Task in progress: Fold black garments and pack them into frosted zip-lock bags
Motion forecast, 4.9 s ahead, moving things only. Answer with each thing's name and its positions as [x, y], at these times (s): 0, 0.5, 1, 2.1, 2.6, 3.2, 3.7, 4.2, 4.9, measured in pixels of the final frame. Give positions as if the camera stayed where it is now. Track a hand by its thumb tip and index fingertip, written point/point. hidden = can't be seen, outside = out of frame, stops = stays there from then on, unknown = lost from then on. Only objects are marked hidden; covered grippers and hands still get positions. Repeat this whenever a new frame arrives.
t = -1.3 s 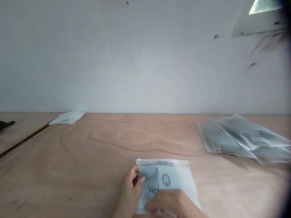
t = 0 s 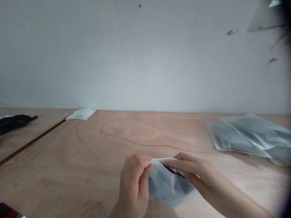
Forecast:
frosted zip-lock bag: [169, 183] [160, 175] [108, 164] stops
black garment: [172, 182] [173, 184] [202, 193] [190, 172] [170, 127] [172, 141] stops
frosted zip-lock bag: [224, 138] [224, 138] [224, 138] [224, 138] [224, 138] [231, 143] [264, 217] outside [186, 208]
black garment: hidden hidden hidden hidden hidden hidden outside outside [179, 211]
left hand: [148, 168]/[155, 171] [141, 167]/[144, 164] [90, 156]/[85, 151] [136, 137]/[133, 139] [135, 135]/[139, 135] [124, 162]/[120, 148] [173, 203]/[174, 192] [182, 186]/[189, 198] [153, 173]/[156, 186]
right hand: [174, 173]/[161, 172] [174, 180]/[171, 179] [201, 147]/[200, 149] unknown

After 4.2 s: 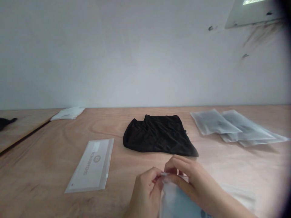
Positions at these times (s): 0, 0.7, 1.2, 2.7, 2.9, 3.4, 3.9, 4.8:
frosted zip-lock bag: [196, 201] [159, 194] [160, 181] [94, 159] stops
black garment: [193, 207] [156, 196] [167, 185] [165, 163] [162, 113] [158, 135] [158, 126] [158, 126]
frosted zip-lock bag: [214, 122] [214, 122] [214, 122] [214, 122] [214, 122] [214, 122] [210, 116] [206, 196]
left hand: [165, 174]/[171, 184] [137, 165]/[140, 177] [135, 176]/[137, 169] [121, 142]/[116, 144] [125, 108]/[121, 108] [129, 147]/[132, 146] [132, 141]/[135, 138] [167, 168]/[172, 174]
right hand: [168, 173]/[167, 176] [177, 187]/[166, 186] [178, 169]/[167, 164] unknown

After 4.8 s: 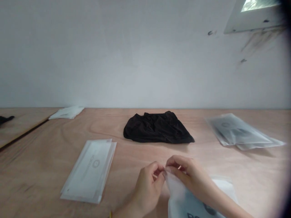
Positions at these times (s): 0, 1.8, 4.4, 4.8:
frosted zip-lock bag: [202, 200] [98, 155] stops
black garment: [198, 206] [183, 188] [166, 125] [159, 120]
left hand: [165, 171]/[170, 176] [84, 156]/[79, 148] [129, 104]/[127, 105] [131, 131]/[133, 129]
right hand: [169, 168]/[166, 172] [187, 159]/[181, 155] unknown

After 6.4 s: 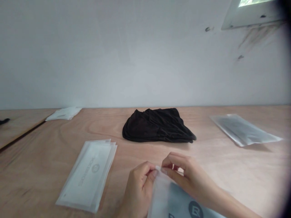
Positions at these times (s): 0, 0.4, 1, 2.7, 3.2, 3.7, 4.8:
frosted zip-lock bag: [186, 200] [155, 189] [149, 181] [98, 159] stops
black garment: [189, 203] [155, 190] [168, 173] [181, 163] [176, 177] [168, 124] [156, 123]
left hand: [154, 168]/[158, 177] [125, 159]/[126, 167] [126, 172]/[129, 168] [114, 181]/[117, 182] [124, 175]/[127, 177] [128, 108]/[126, 109] [139, 152]/[143, 153]
right hand: [165, 169]/[166, 176] [191, 179]/[184, 180] [174, 169]/[165, 165] unknown

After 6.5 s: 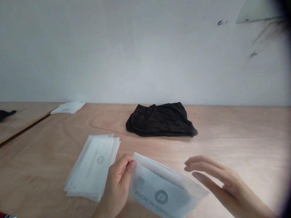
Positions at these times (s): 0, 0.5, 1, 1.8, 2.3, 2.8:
frosted zip-lock bag: [164, 189] [169, 181] [94, 167] stops
black garment: [161, 193] [176, 186] [187, 179] [180, 200] [199, 141] [170, 145]
left hand: [134, 161]/[134, 174] [148, 177]/[143, 157] [87, 150]/[84, 139] outside/[183, 188] [123, 135]/[119, 135] [132, 129]/[130, 130]
right hand: [195, 178]/[185, 177] [169, 185]/[164, 182] [192, 152]/[188, 149] [193, 203]/[191, 200] unknown

